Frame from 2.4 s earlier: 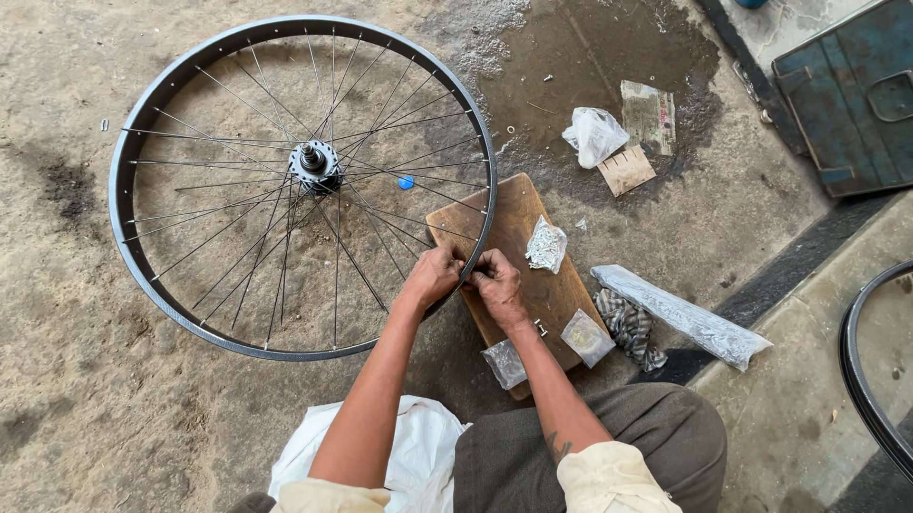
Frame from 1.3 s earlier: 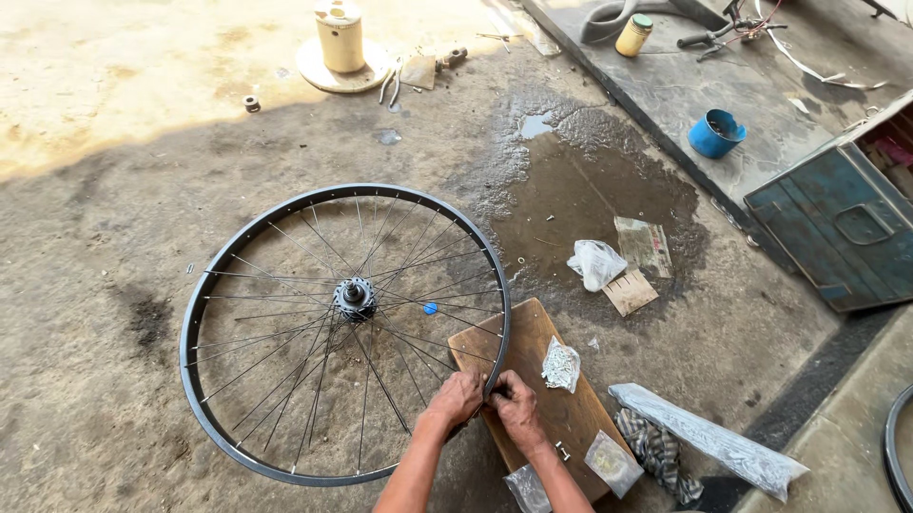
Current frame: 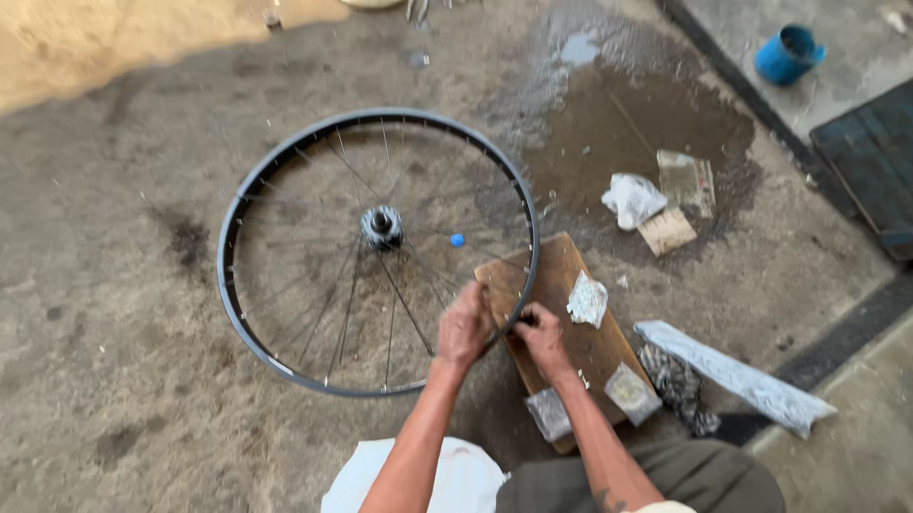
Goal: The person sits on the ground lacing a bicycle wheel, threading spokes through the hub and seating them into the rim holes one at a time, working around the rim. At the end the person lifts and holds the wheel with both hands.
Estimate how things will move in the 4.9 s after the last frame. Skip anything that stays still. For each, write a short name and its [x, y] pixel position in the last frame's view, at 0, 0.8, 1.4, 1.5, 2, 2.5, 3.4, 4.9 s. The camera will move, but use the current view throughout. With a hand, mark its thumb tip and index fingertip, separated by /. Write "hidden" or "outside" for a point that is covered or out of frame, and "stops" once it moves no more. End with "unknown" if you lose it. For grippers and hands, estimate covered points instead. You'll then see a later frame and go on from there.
bicycle wheel with dark rim and spokes: [379, 245] [372, 238] [375, 239] [377, 236] [407, 226] [412, 238] [394, 238] [394, 238]
left hand: [484, 296]/[480, 290] [459, 342]/[453, 347] [469, 333]/[465, 341] [473, 322]/[469, 330] [485, 271]/[478, 283] [498, 302]/[493, 312] [510, 324]/[505, 330] [489, 319]/[482, 316]
right hand: [513, 325]/[512, 319] [576, 376]/[575, 365] [566, 365]/[569, 357] [567, 354]/[566, 344] [538, 316]/[536, 314] [545, 326]/[545, 326] [526, 358]/[527, 354] [518, 350]/[523, 350]

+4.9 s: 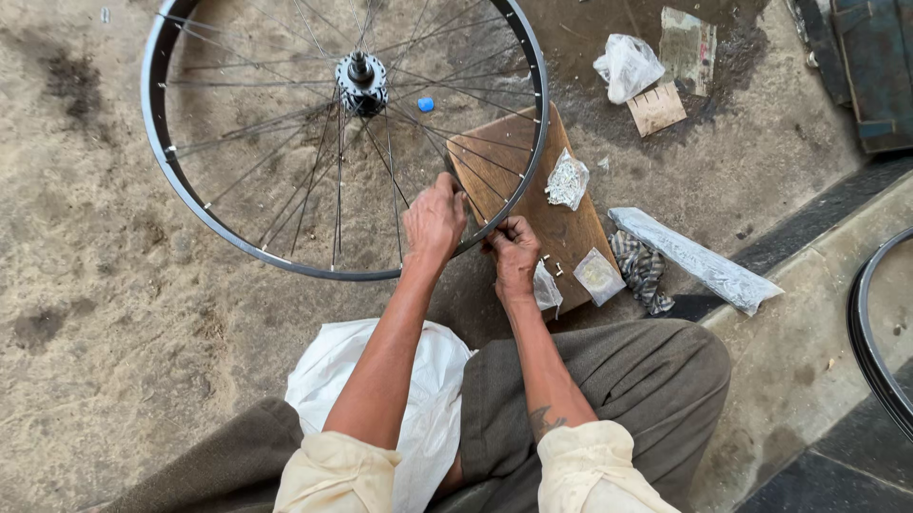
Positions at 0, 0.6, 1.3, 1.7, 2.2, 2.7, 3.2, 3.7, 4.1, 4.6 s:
bicycle wheel with dark rim and spokes: [349, 93] [361, 102] [352, 105] [350, 105] [350, 104] [350, 102] [351, 104] [351, 101] [353, 102] [302, 61]
left hand: [460, 195]/[452, 192] [487, 212]/[485, 217] [489, 215]/[482, 224] [488, 213]/[477, 222] [487, 211]/[478, 221] [492, 211]/[481, 222] [492, 206]/[484, 219] [400, 120]/[381, 112] [374, 127]/[329, 100] [290, 68]/[276, 61]
right hand: [489, 228]/[494, 227] [486, 228]/[492, 224] [486, 232]/[489, 231] [484, 232]/[487, 228] [485, 233]/[489, 229] [487, 231]/[490, 229] [505, 225]/[499, 222] [507, 210]/[510, 199] [487, 211]/[494, 205] [443, 178]/[454, 164]

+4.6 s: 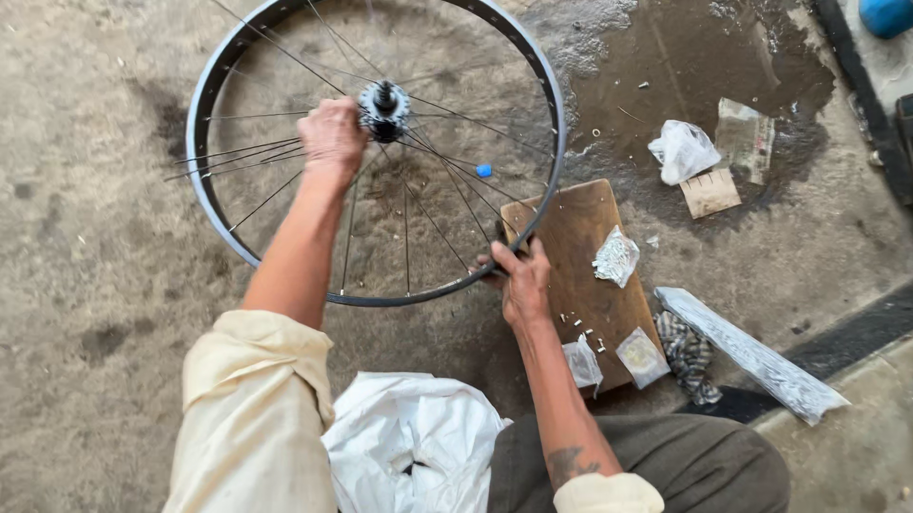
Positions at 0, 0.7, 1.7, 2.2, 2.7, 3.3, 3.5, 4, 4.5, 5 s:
bicycle wheel with dark rim and spokes: [378, 125] [359, 112] [354, 109] [355, 109] [354, 108] [350, 110] stops
left hand: [364, 129]/[353, 122] [287, 162]/[275, 151] [389, 219]/[385, 221] [346, 206]/[349, 208] [208, 96]/[218, 89] [329, 129]/[331, 110] [336, 139]/[338, 119] [365, 159]/[360, 157] [332, 130]/[331, 135] [372, 175]/[368, 191]
right hand: [496, 245]/[506, 232] [500, 194]/[516, 178] [386, 138]/[381, 133] [399, 186]/[395, 187] [438, 230]/[439, 218] [369, 257]/[373, 242] [362, 256]/[368, 240] [330, 243]/[336, 235] [362, 187]/[362, 180] [384, 164]/[376, 160]

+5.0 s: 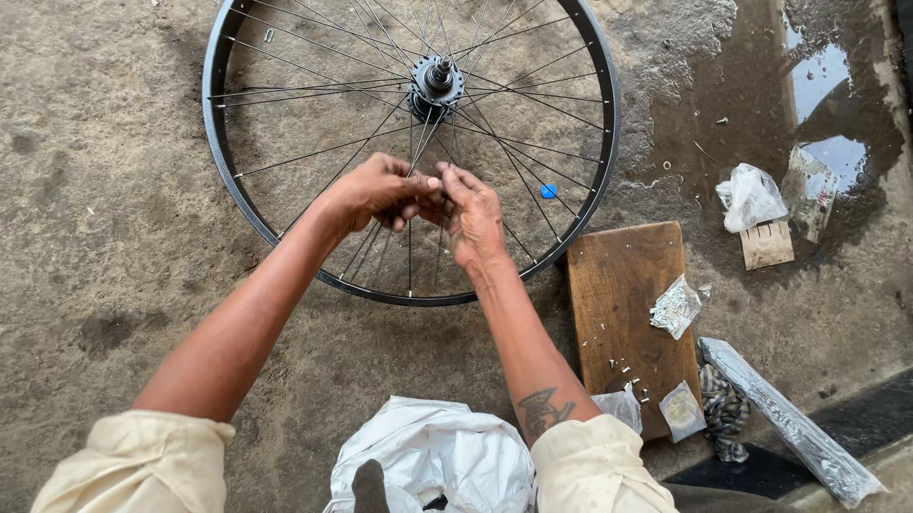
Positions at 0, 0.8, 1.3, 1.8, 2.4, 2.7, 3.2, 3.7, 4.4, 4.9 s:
bicycle wheel with dark rim and spokes: [417, 100] [413, 101] [414, 102] [417, 102] [409, 116] [410, 118] [403, 98] [404, 98] [405, 106] [403, 108]
left hand: [433, 183]/[424, 199] [391, 57]/[389, 59] [372, 70]/[376, 69] [449, 184]/[449, 180] [476, 258]/[468, 247] [484, 246]/[458, 208] [489, 245]/[481, 246] [499, 253]/[494, 247] [504, 254]/[495, 244] [505, 257]/[497, 245]
right hand: [448, 173]/[437, 165] [516, 245]/[514, 235] [515, 245]/[514, 246] [451, 263]/[457, 257] [486, 284]/[484, 267] [642, 348]/[641, 335] [621, 370]/[626, 362] [552, 323]/[548, 312] [518, 290]/[521, 285] [507, 280]/[511, 281]

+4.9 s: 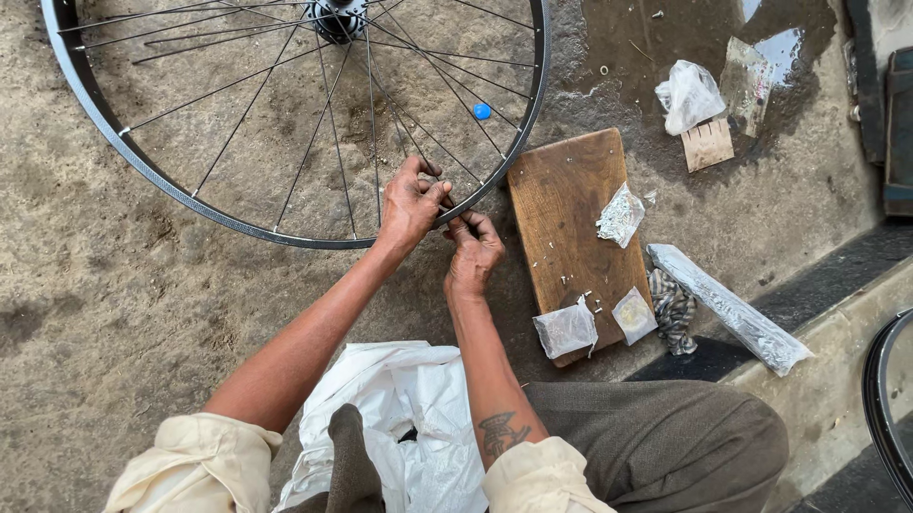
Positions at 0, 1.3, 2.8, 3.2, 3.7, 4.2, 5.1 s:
left hand: [447, 186]/[437, 175] [450, 189]/[438, 171] [438, 192]/[425, 176] [438, 198]/[424, 177] [429, 192]/[429, 174] [447, 195]/[442, 194] [460, 192]/[452, 188]

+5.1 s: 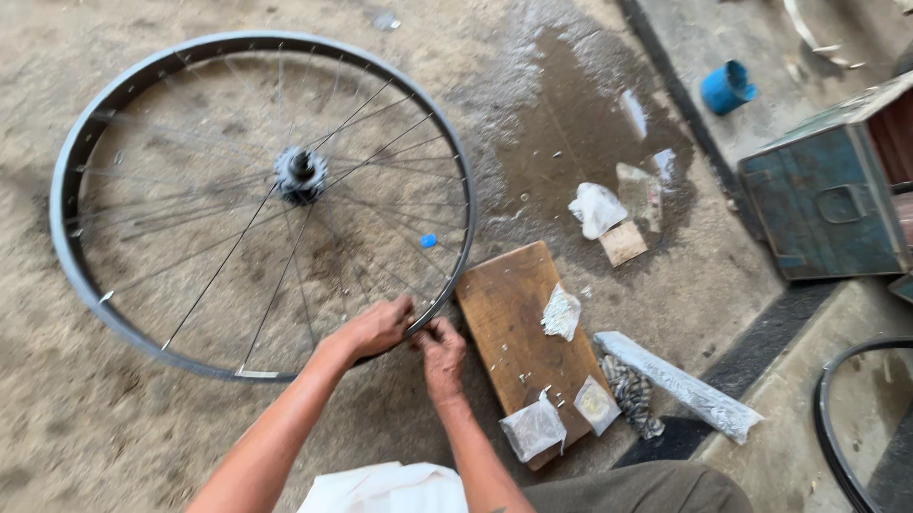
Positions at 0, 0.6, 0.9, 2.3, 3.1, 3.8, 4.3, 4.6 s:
bicycle wheel with dark rim and spokes: [277, 197] [285, 188] [284, 187] [278, 185] [300, 192] [304, 188] [303, 192] [293, 190]
left hand: [419, 314]/[412, 310] [418, 316]/[407, 317] [416, 315]/[403, 322] [400, 320]/[389, 321] [354, 290]/[353, 270] [359, 282]/[331, 293] [349, 309]/[338, 312] [403, 299]/[398, 305]
right hand: [414, 329]/[416, 327] [414, 335]/[420, 329] [413, 336]/[418, 328] [524, 382]/[526, 370] [464, 370]/[463, 365] [383, 349]/[378, 349] [405, 330]/[405, 321] [446, 303]/[440, 291]

